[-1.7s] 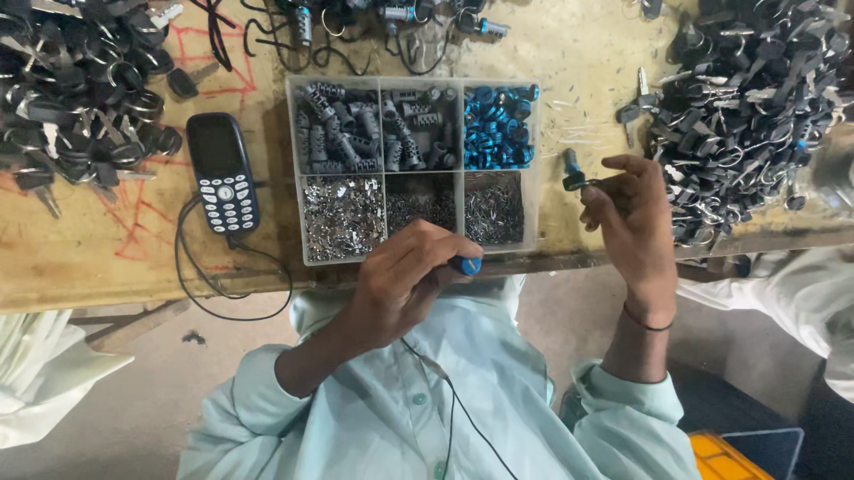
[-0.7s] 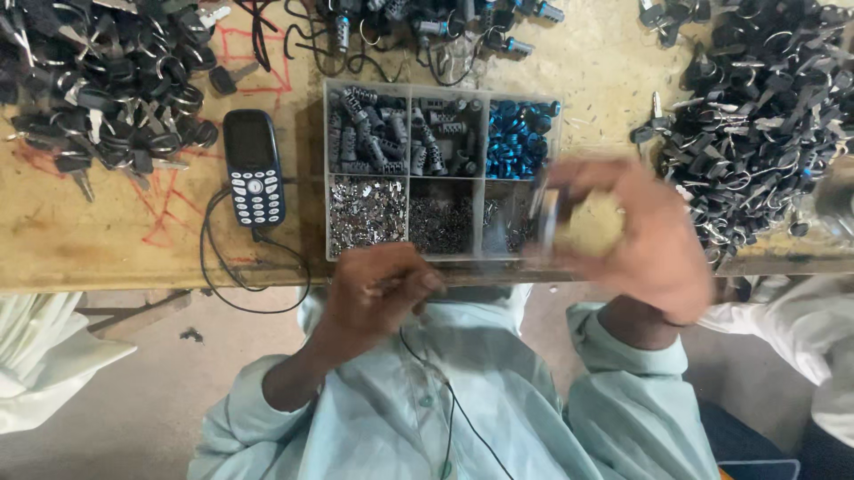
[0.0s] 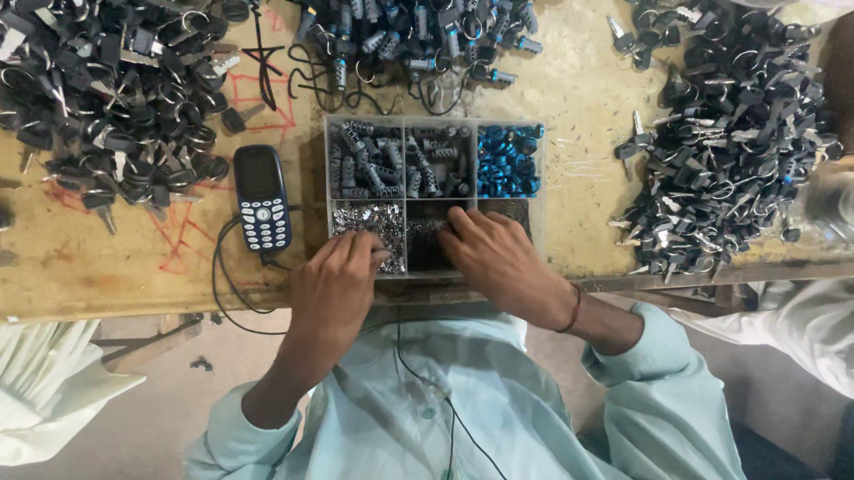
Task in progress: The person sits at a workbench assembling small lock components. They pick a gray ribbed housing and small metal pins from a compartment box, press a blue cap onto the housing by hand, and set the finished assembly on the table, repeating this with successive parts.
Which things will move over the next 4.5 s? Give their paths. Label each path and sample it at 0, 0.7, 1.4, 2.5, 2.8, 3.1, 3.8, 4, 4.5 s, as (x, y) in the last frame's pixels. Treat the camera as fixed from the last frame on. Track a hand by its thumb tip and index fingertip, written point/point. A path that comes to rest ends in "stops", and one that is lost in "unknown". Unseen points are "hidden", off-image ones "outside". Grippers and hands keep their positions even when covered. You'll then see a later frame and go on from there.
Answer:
left hand: (383, 256)/(373, 253) (440, 265)/(436, 252) (456, 263)/(459, 250) (447, 268)/(448, 262) (448, 272)/(448, 264) (456, 279)/(454, 269) (452, 276)/(455, 267) (453, 287)/(454, 279) (444, 290)/(449, 284)
right hand: (459, 256)/(455, 241) (474, 246)/(470, 242) (473, 261)/(465, 262) (510, 254)/(515, 241) (525, 244)/(518, 232) (505, 266)/(502, 254) (472, 280)/(481, 271) (476, 293)/(467, 281) (461, 291)/(461, 271)

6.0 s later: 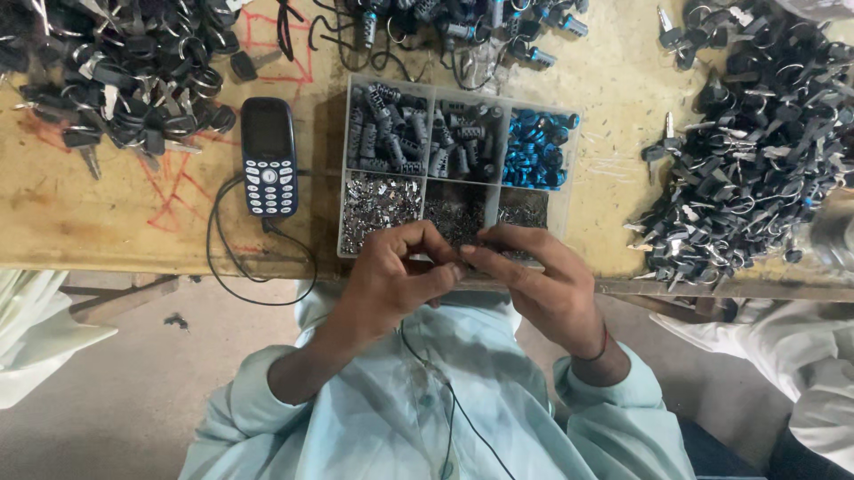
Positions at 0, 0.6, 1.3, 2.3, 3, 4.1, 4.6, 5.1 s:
black-headed keys on a ring: (662, 147) (662, 147) (662, 147) (662, 147) (662, 147) (498, 270) stops
gray ribbed lock housing: (464, 256) (472, 266) (461, 246) (485, 249) (473, 277) stops
blue lock cap: hidden hidden (549, 155) (503, 252) (478, 279) (479, 269) stops
left hand: (459, 271)/(448, 268) (465, 273)/(472, 250) (461, 253)/(464, 241) (453, 279)/(478, 257) (457, 279)/(472, 259) (452, 279)/(475, 254) (459, 279)/(475, 255) (453, 270)/(466, 252)
right hand: (500, 269)/(472, 250) (484, 276)/(486, 240) (554, 156)/(561, 148) (515, 258)/(502, 244) (487, 260)/(481, 234) (507, 273)/(490, 227) (518, 282)/(487, 226) (509, 277)/(495, 219)

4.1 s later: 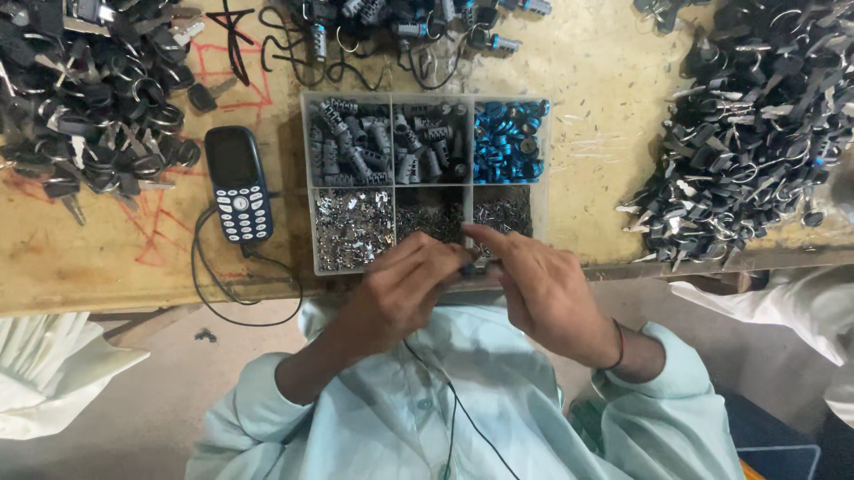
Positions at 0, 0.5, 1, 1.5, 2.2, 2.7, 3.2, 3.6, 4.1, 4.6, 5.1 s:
black-headed keys on a ring: (488, 268) (484, 272) (485, 275) (524, 245) (577, 205) stops
gray ribbed lock housing: (459, 269) (461, 268) (462, 272) (508, 230) (576, 168) stops
blue lock cap: (467, 269) (471, 268) (472, 272) (514, 234) (576, 179) stops
left hand: (446, 280)/(464, 254) (454, 279)/(465, 254) (448, 270)/(458, 251) (449, 304)/(465, 282) (370, 242)/(363, 234) (378, 241)/(364, 240) (380, 244)/(371, 231) (416, 253)/(408, 238) (445, 245)/(448, 233) (445, 259)/(450, 243) (438, 257)/(439, 238)
right hand: (500, 269)/(476, 225) (513, 277)/(471, 224) (501, 273)/(477, 218) (483, 302)/(462, 238) (572, 208)/(584, 167) (437, 240)/(445, 225) (457, 233)/(456, 220) (470, 231)/(470, 229) (470, 237)/(468, 236) (465, 246)/(459, 253) (455, 258)/(459, 243)

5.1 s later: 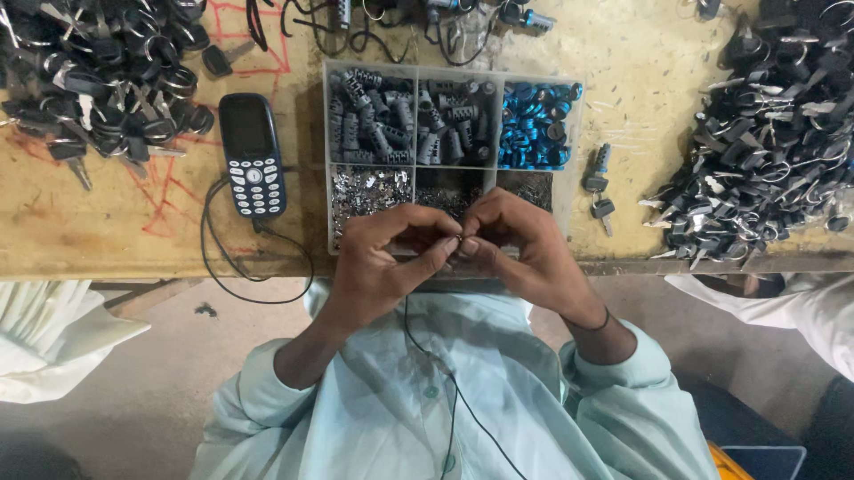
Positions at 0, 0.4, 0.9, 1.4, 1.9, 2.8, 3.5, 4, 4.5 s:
left hand: (451, 242)/(453, 224) (454, 256)/(456, 246) (455, 246)/(456, 236) (464, 253)/(469, 241) (458, 273)/(460, 263) (459, 243)/(462, 240) (465, 256)/(460, 253) (461, 258)/(451, 259) (464, 251)/(456, 243)
right hand: (468, 245)/(472, 230) (484, 250)/(483, 230) (517, 229)/(521, 217) (486, 253)/(491, 245) (477, 269)/(473, 264) (446, 120)/(433, 101) (489, 251)/(487, 226) (492, 252)/(484, 240) (489, 257)/(486, 241)

